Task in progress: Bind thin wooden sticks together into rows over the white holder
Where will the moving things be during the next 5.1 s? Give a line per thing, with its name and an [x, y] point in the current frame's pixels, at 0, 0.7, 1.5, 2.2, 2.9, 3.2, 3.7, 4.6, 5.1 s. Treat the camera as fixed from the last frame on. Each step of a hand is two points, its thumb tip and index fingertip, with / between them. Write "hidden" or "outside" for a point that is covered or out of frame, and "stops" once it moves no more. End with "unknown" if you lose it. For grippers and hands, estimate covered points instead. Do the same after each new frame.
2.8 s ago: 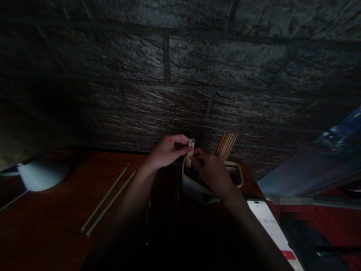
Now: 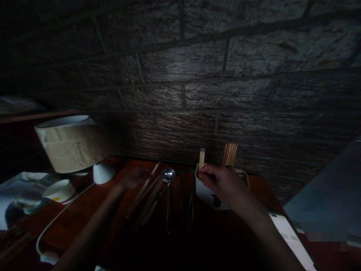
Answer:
pair of pale wooden chopsticks: [143, 189] [195, 168] [211, 152] [206, 157] hidden hidden hidden hidden hidden
left hand: [153, 176]/[151, 180] [202, 167]/[204, 165] [206, 159]/[204, 151] [202, 156]/[204, 155] [202, 156]/[204, 155] stops
right hand: [202, 174]/[198, 178] [201, 160]/[200, 161] [215, 154]/[213, 153] [209, 160]/[204, 160] [207, 160]/[203, 160] stops

